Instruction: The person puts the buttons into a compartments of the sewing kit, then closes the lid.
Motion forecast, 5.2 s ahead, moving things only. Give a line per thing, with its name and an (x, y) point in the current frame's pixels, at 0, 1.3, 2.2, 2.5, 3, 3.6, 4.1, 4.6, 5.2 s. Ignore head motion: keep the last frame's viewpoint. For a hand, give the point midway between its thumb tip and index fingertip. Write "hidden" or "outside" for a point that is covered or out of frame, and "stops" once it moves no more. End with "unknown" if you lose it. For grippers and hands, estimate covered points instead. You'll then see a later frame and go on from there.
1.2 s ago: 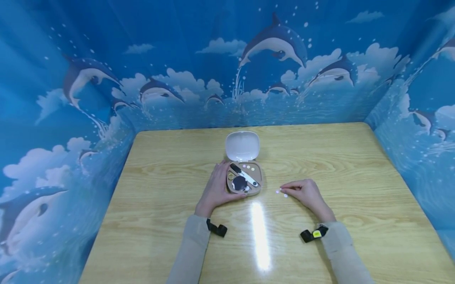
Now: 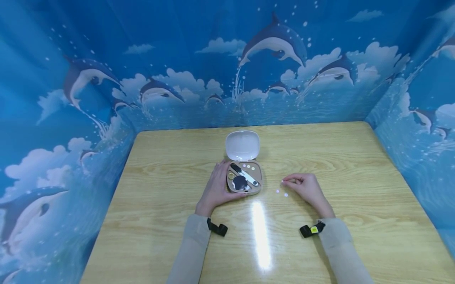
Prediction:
small white button: (282, 181) (261, 171) (256, 171) stops
right hand: (282, 182) (261, 172) (255, 172) (255, 171) (255, 171) (260, 170) (270, 173) (277, 181) (280, 186)

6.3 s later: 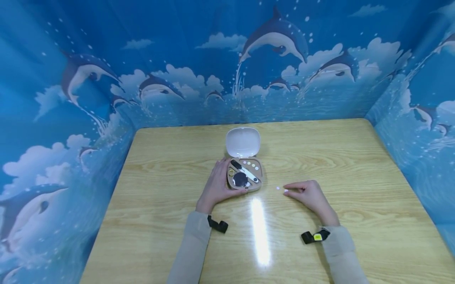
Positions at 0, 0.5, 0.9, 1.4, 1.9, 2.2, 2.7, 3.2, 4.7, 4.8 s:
small white button: (286, 191) (286, 191) (286, 191) (286, 191) (284, 189) (286, 186) (282, 172) (282, 172) (280, 171) (279, 169)
right hand: (284, 191) (285, 191) (285, 191) (285, 191) (285, 189) (286, 186) (288, 179) (280, 173) (280, 170) (279, 169)

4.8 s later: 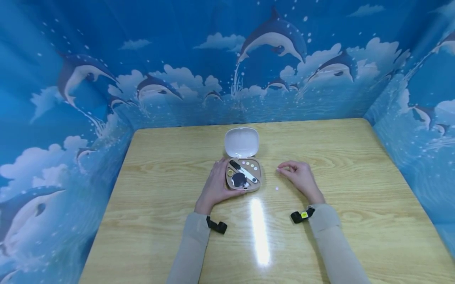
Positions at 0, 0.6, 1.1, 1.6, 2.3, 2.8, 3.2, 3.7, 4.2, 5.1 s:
small white button: (278, 170) (260, 163) (249, 167) stops
right hand: (277, 169) (259, 162) (248, 166) (248, 167) (262, 165) (276, 175) (278, 185) stops

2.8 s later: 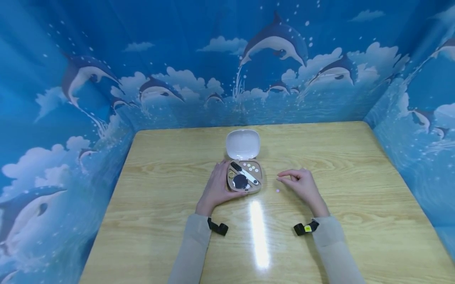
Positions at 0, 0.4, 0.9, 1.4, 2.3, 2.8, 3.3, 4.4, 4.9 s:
small white button: (277, 190) (277, 190) (277, 190) (277, 189) (277, 188) (277, 189) (278, 188) (266, 176) (257, 174)
right hand: (278, 177) (279, 187) (278, 191) (278, 190) (277, 190) (277, 190) (278, 190) (266, 176) (257, 174)

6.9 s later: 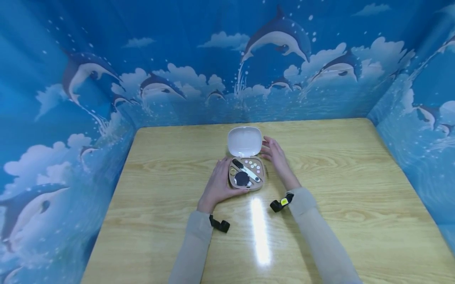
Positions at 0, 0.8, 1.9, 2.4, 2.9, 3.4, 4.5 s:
white sewing kit lid: (245, 141) (246, 144) (246, 161) (247, 169) stops
right hand: (267, 138) (260, 134) (252, 160) (253, 173) (253, 175) stops

